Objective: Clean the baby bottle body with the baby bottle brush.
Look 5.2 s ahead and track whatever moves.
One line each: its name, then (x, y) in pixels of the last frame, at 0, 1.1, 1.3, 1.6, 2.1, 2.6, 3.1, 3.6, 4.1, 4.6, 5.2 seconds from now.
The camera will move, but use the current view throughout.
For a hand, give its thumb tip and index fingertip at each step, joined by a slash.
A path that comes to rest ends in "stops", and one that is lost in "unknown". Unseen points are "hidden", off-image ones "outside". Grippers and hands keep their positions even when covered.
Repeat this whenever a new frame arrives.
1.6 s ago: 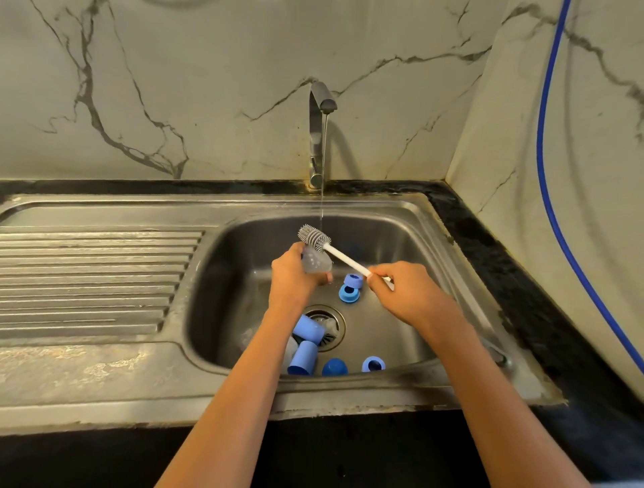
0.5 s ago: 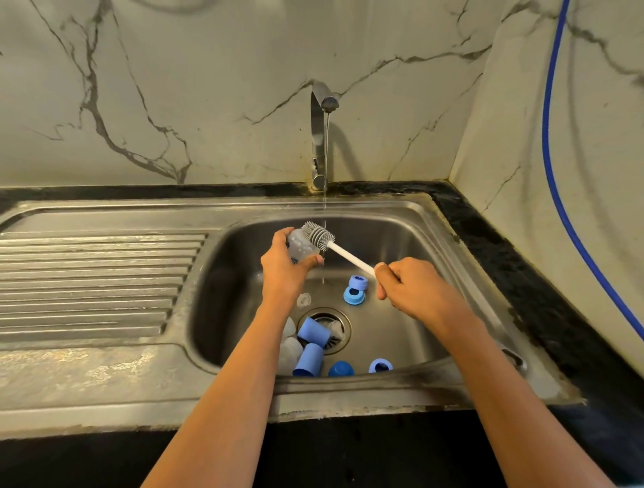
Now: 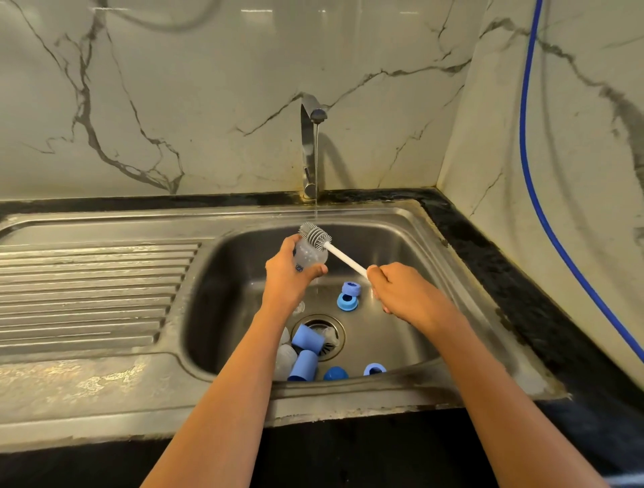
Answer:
small clear baby bottle: (309, 255) (292, 261) (313, 259) (297, 254) (295, 259) (294, 257) (294, 254) (296, 248) (306, 248) (306, 246) (289, 240)
white and grey bottle brush: (358, 268) (349, 278) (358, 263) (354, 270) (350, 273) (349, 272) (352, 269) stops
left hand: (325, 267)/(300, 236) (286, 241)/(283, 252) (304, 244)/(303, 250) (286, 240)/(291, 248) (284, 234)/(293, 245) (287, 232)/(289, 244) (297, 232)/(295, 237) (295, 234)/(292, 238) (308, 240)/(302, 237) (301, 232)/(307, 233) (300, 235)/(285, 233)

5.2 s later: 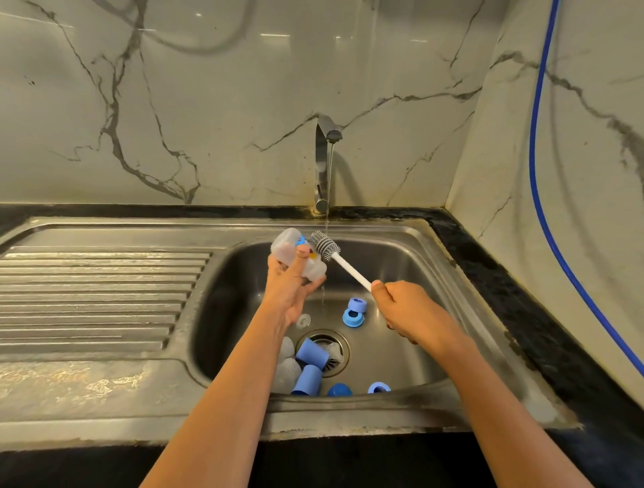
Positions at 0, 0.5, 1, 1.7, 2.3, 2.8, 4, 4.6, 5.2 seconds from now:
small clear baby bottle: (299, 254) (298, 256) (281, 256) (293, 247) (289, 251) (287, 254) (287, 240) (313, 233) (321, 243)
white and grey bottle brush: (363, 281) (364, 281) (357, 288) (363, 279) (363, 282) (362, 285) (354, 268) (380, 261) (389, 263)
left hand: (310, 249)/(295, 246) (304, 247)/(301, 248) (287, 247)/(283, 249) (306, 252)/(294, 244) (303, 250)/(291, 247) (302, 250)/(288, 251) (304, 237)/(285, 243) (329, 231)/(314, 235) (331, 233)/(314, 245)
right hand: (376, 278)/(380, 310) (375, 277)/(382, 309) (371, 285)/(380, 318) (376, 276)/(382, 310) (376, 279)/(383, 312) (373, 281)/(379, 315) (366, 266)/(370, 293) (390, 263)/(391, 284) (401, 261)/(401, 281)

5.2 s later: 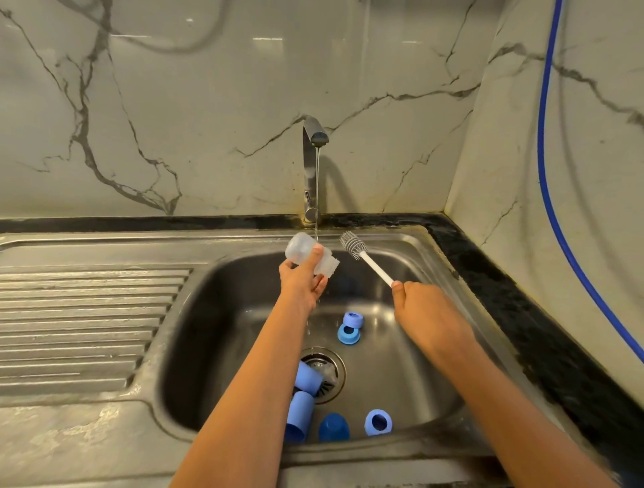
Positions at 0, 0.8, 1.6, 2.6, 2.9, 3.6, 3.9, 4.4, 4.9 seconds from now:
small clear baby bottle: (311, 256) (309, 260) (314, 260) (307, 288) (301, 289) (296, 281) (304, 283) (303, 288) (304, 283)
white and grey bottle brush: (385, 278) (387, 279) (384, 277) (359, 298) (349, 300) (337, 305) (348, 298) (345, 307) (346, 305)
left hand: (322, 245)/(303, 258) (299, 249)/(315, 259) (307, 244)/(316, 261) (310, 273)/(298, 283) (305, 280)/(284, 281) (298, 273)/(285, 271) (304, 275)/(293, 277) (305, 278)/(291, 276) (306, 273)/(291, 269)
right hand: (398, 276)/(399, 297) (402, 277)/(404, 298) (397, 276)/(401, 302) (367, 289)/(377, 298) (362, 293)/(370, 308) (350, 297)/(359, 317) (359, 291)/(370, 314) (356, 302)/(368, 327) (355, 300)/(368, 329)

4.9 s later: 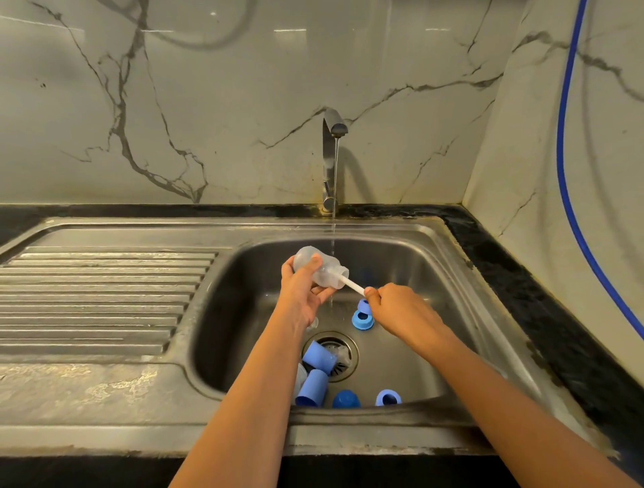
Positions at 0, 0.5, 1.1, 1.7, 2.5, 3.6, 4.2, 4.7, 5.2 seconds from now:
white and grey bottle brush: (360, 290) (361, 290) (358, 295) (358, 294) (361, 285) (363, 284) (376, 280) (381, 277) (378, 282)
left hand: (323, 259)/(309, 254) (323, 259)/(308, 253) (327, 259)/(311, 254) (319, 258)/(306, 254) (326, 257)/(313, 253) (323, 256)/(305, 252) (310, 259)/(304, 270) (322, 261)/(306, 265) (313, 256)/(303, 265)
right hand: (369, 285)/(381, 312) (371, 286)/(382, 314) (367, 291)/(382, 320) (368, 290)/(382, 318) (371, 282)/(380, 314) (374, 278)/(388, 306) (381, 269)/(397, 280) (378, 275)/(386, 273) (384, 276)/(398, 286)

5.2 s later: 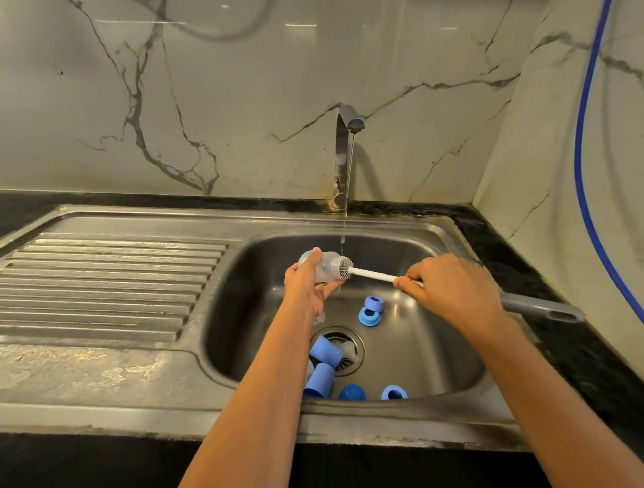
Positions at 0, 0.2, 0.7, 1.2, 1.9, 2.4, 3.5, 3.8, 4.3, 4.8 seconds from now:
small clear baby bottle: (325, 267) (324, 270) (339, 267) (340, 262) (328, 262) (307, 266) (337, 222) (349, 221) (344, 218) (340, 214)
white and grey bottle brush: (389, 278) (402, 275) (384, 278) (376, 284) (373, 288) (408, 281) (415, 301) stops
left hand: (324, 251)/(313, 260) (322, 253)/(311, 264) (338, 254)/(323, 258) (339, 252)/(331, 255) (331, 254)/(311, 248) (310, 257)/(288, 257) (328, 213)/(341, 227) (340, 213)/(359, 221) (338, 214)/(348, 227) (330, 209)/(351, 219)
right hand: (396, 272)/(409, 283) (402, 268)/(406, 266) (384, 272)/(392, 275) (387, 283)/(389, 304) (382, 288)/(388, 311) (417, 274)/(416, 277) (433, 299)/(433, 295) (430, 301)/(431, 300) stops

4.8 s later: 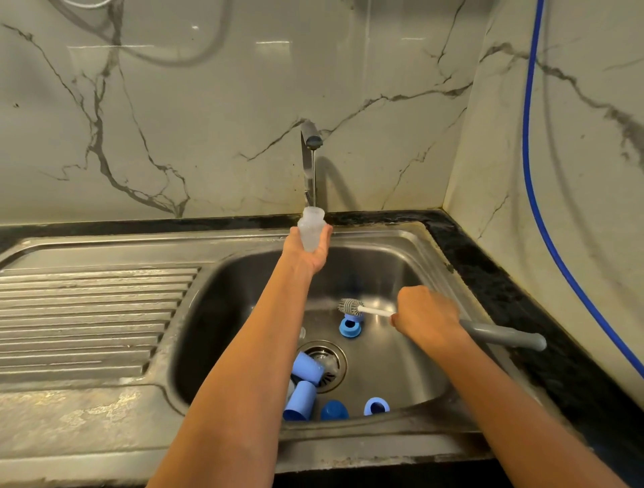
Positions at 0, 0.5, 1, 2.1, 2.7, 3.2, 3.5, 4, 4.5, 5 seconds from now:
small clear baby bottle: (311, 228) (311, 221) (314, 225) (310, 235) (310, 222) (315, 233) (310, 240) (315, 238) (274, 234) (263, 253)
white and grey bottle brush: (386, 313) (387, 314) (386, 315) (389, 317) (388, 318) (388, 318) (387, 319) (382, 324) (375, 332) (366, 329)
left hand: (300, 224)/(322, 232) (301, 216)/(314, 224) (301, 226)/(317, 232) (303, 232)/(318, 246) (303, 220)/(318, 235) (307, 227)/(316, 240) (303, 234)/(320, 249) (308, 232)/(312, 242) (285, 238)/(263, 220) (270, 263)/(259, 237)
right hand: (402, 312)/(403, 309) (402, 313)/(403, 309) (402, 312)/(402, 309) (402, 314)/(405, 311) (401, 315)/(404, 312) (400, 317)/(405, 313) (402, 316)/(403, 313) (394, 321)/(396, 318) (391, 329)/(394, 328) (373, 332)/(385, 338)

